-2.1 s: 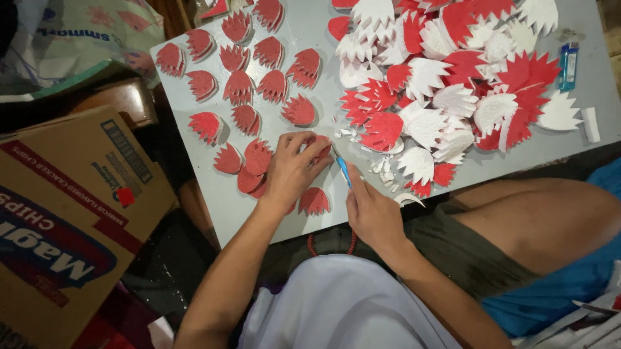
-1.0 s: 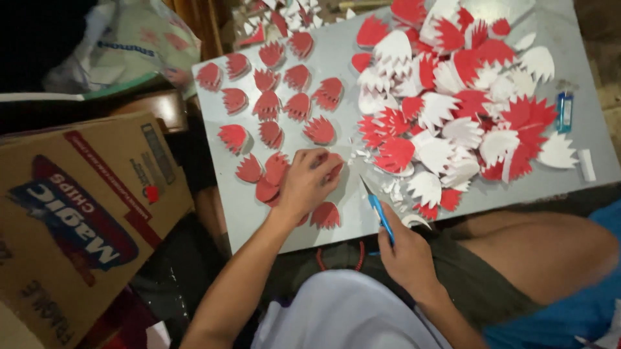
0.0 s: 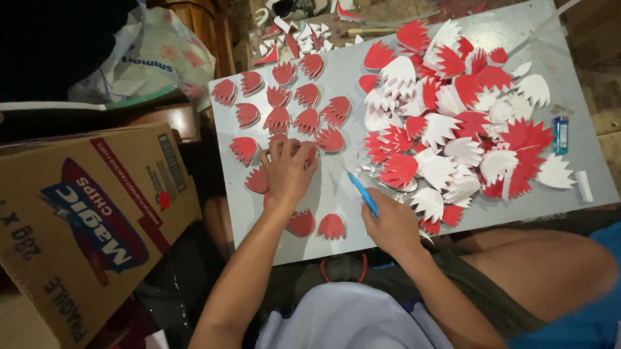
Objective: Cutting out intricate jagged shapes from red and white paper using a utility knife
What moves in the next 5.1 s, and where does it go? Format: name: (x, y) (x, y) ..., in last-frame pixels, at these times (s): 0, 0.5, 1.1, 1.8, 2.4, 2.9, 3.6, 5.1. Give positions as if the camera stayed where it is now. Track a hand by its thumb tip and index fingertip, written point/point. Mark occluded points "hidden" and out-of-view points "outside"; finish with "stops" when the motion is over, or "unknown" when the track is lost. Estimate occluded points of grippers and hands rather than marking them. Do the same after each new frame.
blue utility knife: (362, 191) (350, 168) (388, 215) (385, 232) (325, 215) (318, 205) (342, 207) (401, 183)
red jagged paper cutout: (332, 227) (332, 227) (332, 227) (332, 227) hidden hidden (335, 240) (365, 196)
red jagged paper cutout: (289, 185) (289, 185) (289, 185) (289, 185) (289, 185) (287, 188) (299, 190) (336, 179)
left hand: (311, 160)/(312, 148) (313, 155)/(313, 148) (321, 167)/(319, 151) (263, 183)/(260, 176) (295, 204)/(287, 187) (297, 205)/(275, 180) (308, 198)/(292, 183) (330, 188)/(329, 170)
right hand: (365, 207)/(366, 194) (351, 183)/(352, 173) (390, 229)/(390, 221) (390, 250)/(390, 235) (332, 234)/(334, 214) (311, 230)/(322, 207) (334, 232)/(345, 218) (374, 199)/(392, 191)

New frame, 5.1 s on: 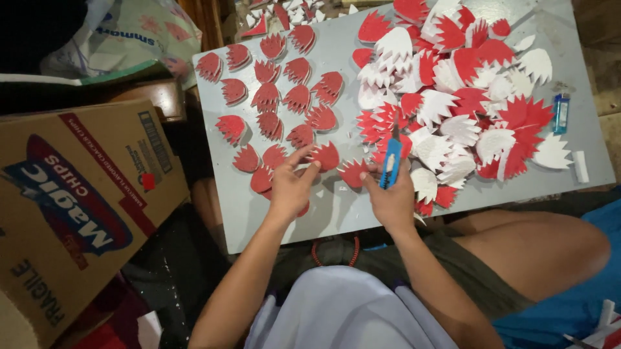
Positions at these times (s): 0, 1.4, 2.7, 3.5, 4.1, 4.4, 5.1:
blue utility knife: (391, 160) (389, 194) (380, 193) (379, 190) (377, 194) stops
red jagged paper cutout: (324, 156) (339, 154) stops
left hand: (318, 165)/(316, 146) (354, 178)/(354, 169) (360, 176)/(360, 171) (361, 175)/(359, 170) (359, 177)/(357, 171) (360, 178)/(357, 171) (364, 180)/(359, 171)
right hand: (363, 176)/(381, 168) (395, 214)/(394, 185) (392, 212)/(386, 185) (387, 211)/(384, 184) (384, 214)/(382, 189) stops

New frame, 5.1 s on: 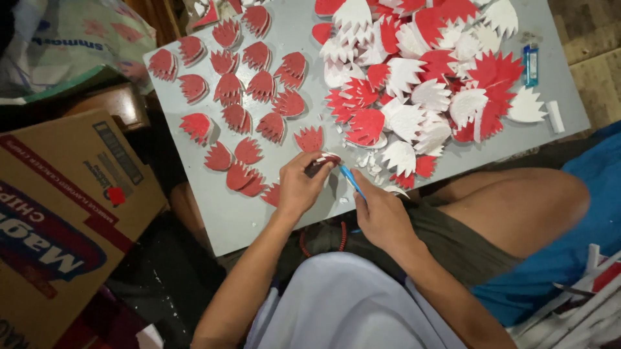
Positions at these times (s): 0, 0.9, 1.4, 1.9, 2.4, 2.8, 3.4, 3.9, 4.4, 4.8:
blue utility knife: (349, 177) (352, 178) (351, 181) (356, 178) (355, 181) (356, 178) (359, 180) (360, 184) (388, 168) (355, 157)
red jagged paper cutout: (324, 162) (324, 159) (324, 160) (330, 160) (326, 155) (328, 155) (333, 151) (337, 152) (319, 154) (313, 160)
left hand: (336, 164)/(330, 155) (334, 163)/(325, 156) (336, 163)/(328, 158) (339, 167)/(333, 158) (339, 160)/(331, 152) (337, 163)/(328, 155) (341, 158)/(333, 152) (343, 159)/(335, 154) (327, 153)/(319, 147) (321, 160)/(309, 148)
right hand: (357, 197)/(352, 171) (361, 196)/(355, 171) (356, 200)/(352, 175) (360, 196)/(358, 169) (358, 195)/(356, 169) (361, 196)/(358, 169) (361, 197)/(362, 170) (362, 203)/(363, 173) (382, 185)/(387, 173) (351, 173)/(354, 155)

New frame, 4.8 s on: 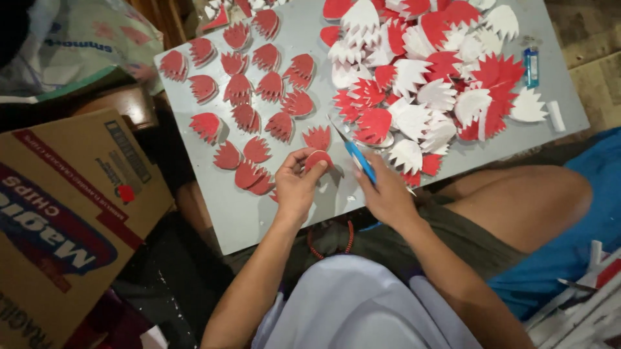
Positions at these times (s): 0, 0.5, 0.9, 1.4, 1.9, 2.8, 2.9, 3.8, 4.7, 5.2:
blue utility knife: (359, 158) (390, 190) (386, 190) (372, 191) (370, 189) (369, 191) (368, 191) (366, 192) (376, 179) (366, 194)
red jagged paper cutout: (317, 162) (338, 168) (339, 169) (340, 168) (341, 168) (340, 166) (339, 166) (335, 161) (331, 174) (335, 177)
left hand: (325, 162)/(314, 150) (343, 171)/(336, 158) (343, 175)/(344, 163) (347, 175)/(346, 163) (345, 176)/(346, 165) (347, 174)/(345, 162) (346, 172)/(344, 161) (345, 163)/(339, 152) (333, 172)/(329, 161) (337, 176)/(336, 170)
right hand: (355, 174)/(358, 156) (394, 210)/(393, 183) (392, 206)/(387, 178) (381, 208)/(375, 182) (380, 206)/(375, 181) (373, 210)/(370, 183) (373, 210)/(371, 184) (371, 211)/(369, 182) (376, 193)/(376, 178) (374, 208)/(367, 183)

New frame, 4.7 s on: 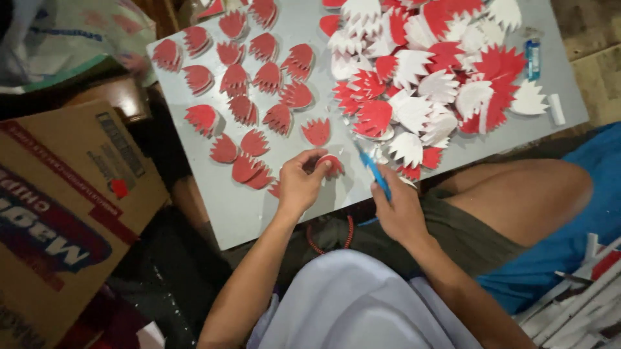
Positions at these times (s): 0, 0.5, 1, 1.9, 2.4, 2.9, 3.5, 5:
blue utility knife: (375, 172) (365, 186) (363, 185) (373, 205) (360, 185) (358, 182) (357, 184) (370, 167)
left hand: (330, 164)/(326, 153) (335, 168)/(334, 162) (334, 167)/(335, 162) (334, 168)/(333, 160) (333, 167)/(334, 164) (331, 167)/(334, 164) (331, 168)/(333, 166) (332, 174)/(328, 163)
right hand: (375, 185)/(374, 170) (372, 200)/(365, 175) (375, 199)/(363, 176) (383, 225)/(377, 196) (369, 200)/(360, 177) (372, 198)/(360, 175) (371, 203)/(362, 178) (368, 178)/(373, 163)

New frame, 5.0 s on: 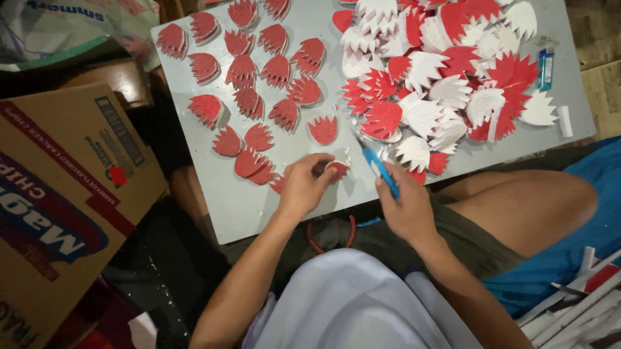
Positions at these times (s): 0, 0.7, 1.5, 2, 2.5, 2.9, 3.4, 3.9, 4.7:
blue utility knife: (378, 169) (362, 181) (360, 180) (386, 199) (360, 142) (381, 162) (361, 152) (371, 179) (357, 178)
red jagged paper cutout: (335, 171) (334, 169) (335, 171) (335, 169) (334, 167) (323, 162) (334, 168) (333, 161) (335, 162)
left hand: (337, 173)/(334, 162) (332, 168)/(337, 163) (332, 170)/(338, 166) (334, 169)/(338, 164) (337, 176)/(330, 161) (324, 169)/(316, 151) (332, 173)/(327, 147) (333, 171)/(329, 151) (334, 168)/(339, 157)
right hand: (376, 180)/(381, 165) (374, 196)/(363, 175) (373, 195)/(362, 174) (404, 215)/(387, 192) (349, 159)/(359, 158) (367, 182)/(373, 176) (346, 170)/(360, 166) (376, 200)/(375, 169) (367, 200)/(362, 171)

